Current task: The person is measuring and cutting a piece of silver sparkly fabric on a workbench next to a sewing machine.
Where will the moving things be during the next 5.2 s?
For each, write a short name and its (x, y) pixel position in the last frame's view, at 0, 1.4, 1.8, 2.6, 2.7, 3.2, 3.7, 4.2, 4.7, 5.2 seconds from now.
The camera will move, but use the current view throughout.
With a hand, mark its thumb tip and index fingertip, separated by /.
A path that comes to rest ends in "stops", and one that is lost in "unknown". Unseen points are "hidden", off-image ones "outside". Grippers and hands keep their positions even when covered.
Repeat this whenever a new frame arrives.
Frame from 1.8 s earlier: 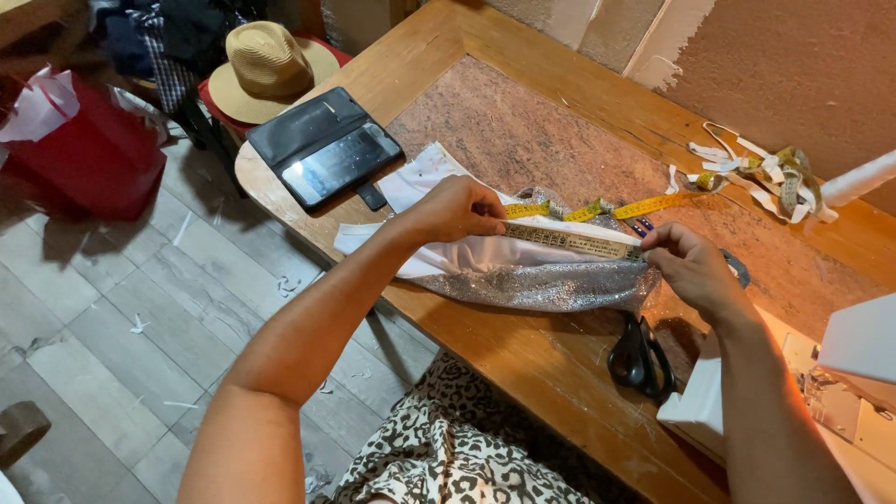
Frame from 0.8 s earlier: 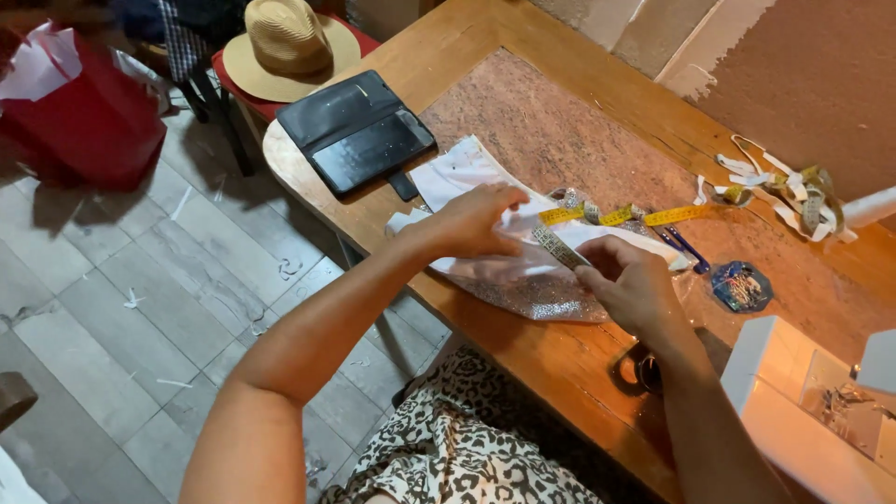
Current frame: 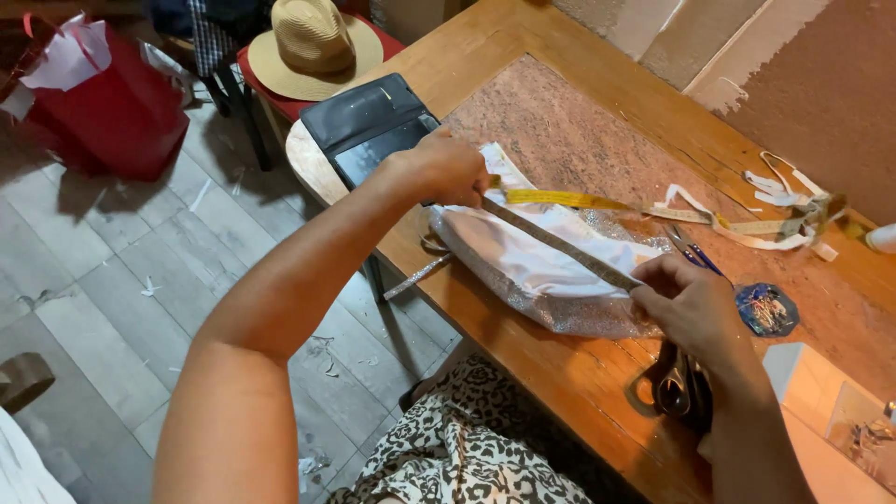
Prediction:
yellow measuring tape: (539, 200) (562, 182) (565, 212) (594, 268) (598, 189) (611, 250) (595, 219) (597, 218) (597, 214) (591, 212)
silver sparkly fabric with white lining: (549, 269) (575, 278) (568, 263) (579, 276) (575, 277) (581, 272) (580, 262) (576, 262) (576, 259) (567, 257)
left hand: (474, 203)/(468, 207) (581, 279)/(556, 255) (536, 197)/(523, 203) (550, 241)/(569, 233) (602, 287)/(619, 276) (584, 238)/(577, 239) (555, 197)/(549, 198) (565, 194)/(537, 183) (565, 190)/(535, 175) (560, 194)/(542, 164)
right hand: (639, 294)/(633, 288) (679, 323)/(678, 315) (691, 325)/(690, 319) (684, 326)/(678, 320) (688, 326)/(683, 318) (698, 326)/(698, 323) (702, 322)/(700, 316) stops

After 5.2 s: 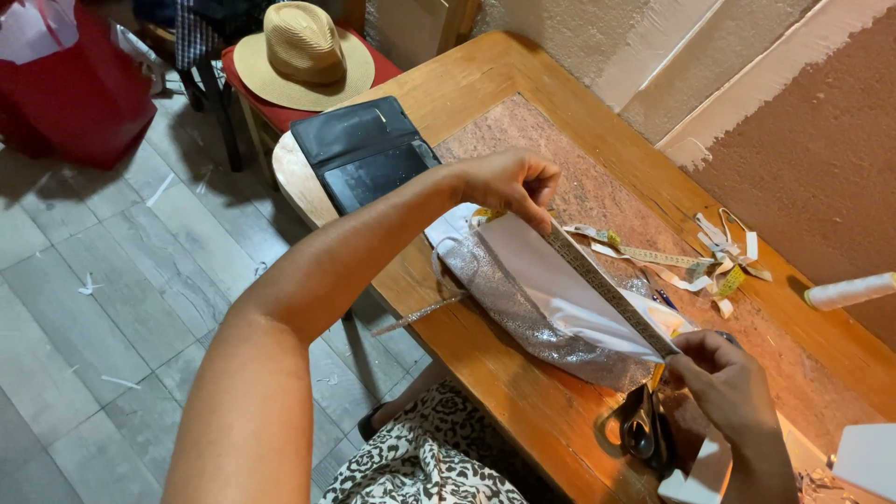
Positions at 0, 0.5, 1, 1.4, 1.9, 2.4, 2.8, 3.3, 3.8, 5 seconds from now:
yellow measuring tape: (574, 252) (561, 249) (536, 219) (531, 224) (526, 223) (526, 221) (528, 222) (566, 212) (596, 192) (576, 191)
silver sparkly fabric with white lining: (549, 294) (548, 294) (565, 301) (563, 290) (564, 294) (566, 291) (566, 296) (566, 296) (566, 296) (556, 352)
left hand: (549, 234)/(534, 203) (522, 218)/(526, 219) (507, 270)/(519, 282) (514, 316)/(515, 312) (507, 322)/(494, 330) (506, 319)/(493, 331) (507, 318)/(492, 331) (574, 141)/(572, 132) (742, 163)/(706, 146) (526, 303)/(551, 281)
right hand: (671, 364)/(670, 353) (673, 361)/(671, 353) (640, 326)/(666, 290) (515, 331)/(522, 326) (511, 338)/(515, 335) (539, 325)/(545, 322) (559, 317)/(565, 312) (588, 326)/(600, 294) (684, 367)/(703, 347) (681, 335)/(681, 322)

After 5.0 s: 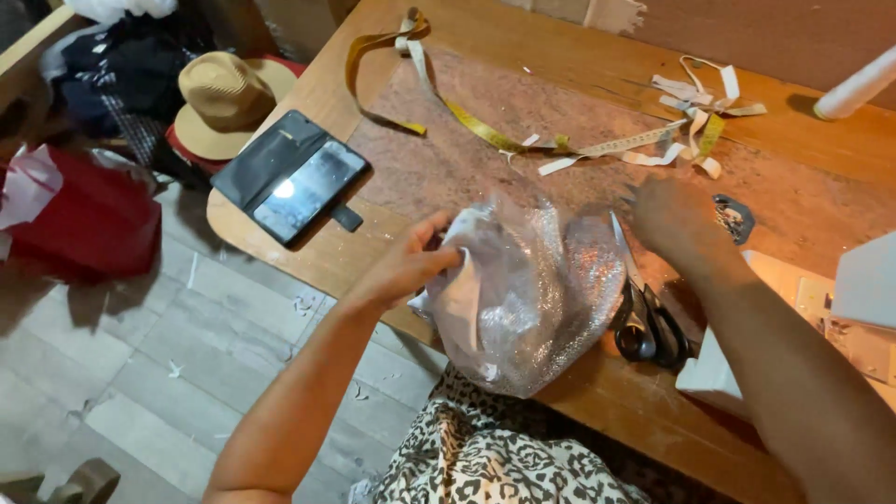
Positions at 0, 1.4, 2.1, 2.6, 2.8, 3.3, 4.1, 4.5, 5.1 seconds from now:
silver sparkly fabric with white lining: (515, 291) (522, 210) (520, 246) (540, 234) (548, 236) (554, 233) (552, 241) (528, 232) (554, 241)
small blue thread snips: hidden (642, 177) (584, 240) (605, 249) (613, 253) (634, 261) (620, 279) (605, 234) (620, 213)
left hand: (457, 260)/(477, 227) (476, 134)/(477, 129) (500, 275)/(491, 253) (486, 240)/(477, 227) (504, 241)/(491, 225) (546, 291)/(505, 231) (520, 238)/(536, 253) (520, 261)/(539, 248) (515, 277)/(496, 249)
right hand: (660, 219)/(658, 204) (620, 186)/(615, 177) (544, 249)/(533, 230) (563, 283)/(546, 266) (550, 306)/(547, 291) (595, 250)/(590, 236) (571, 278)/(591, 257) (580, 218)/(578, 207) (597, 300)/(594, 288)

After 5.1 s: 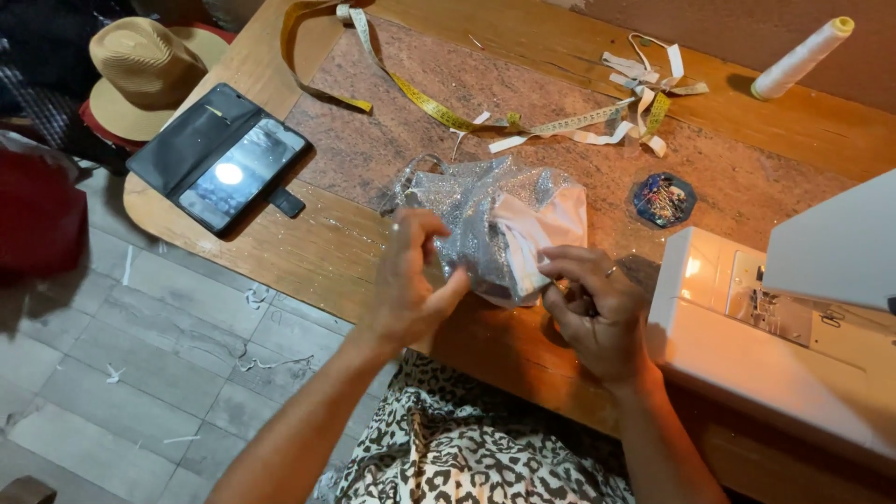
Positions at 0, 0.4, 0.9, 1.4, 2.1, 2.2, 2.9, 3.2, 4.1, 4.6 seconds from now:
silver sparkly fabric with white lining: (504, 227) (493, 212) (497, 167) (494, 185) (489, 192) (487, 192) (487, 194) (495, 212) (493, 234) (502, 170)
small blue thread snips: (565, 197) (575, 182) (669, 99) (549, 242) (541, 228) (550, 223) (576, 212) (584, 211) (598, 216) (608, 173)
left hand: (464, 265)/(443, 237) (465, 173)/(482, 159) (555, 49)/(571, 38) (501, 217)/(484, 201) (489, 223)/(497, 203) (493, 225)/(495, 215) (508, 223)/(502, 208) (507, 214)/(527, 192) (514, 241)/(559, 205) (555, 87)/(567, 83)
right hand: (546, 285)/(542, 273) (537, 166)/(530, 150) (570, 96)/(585, 40) (509, 246)/(516, 233) (513, 225)/(510, 213) (509, 217)/(502, 209) (538, 221)/(538, 216) (533, 212)/(537, 207) (561, 215)/(580, 214) (567, 168)/(592, 168)

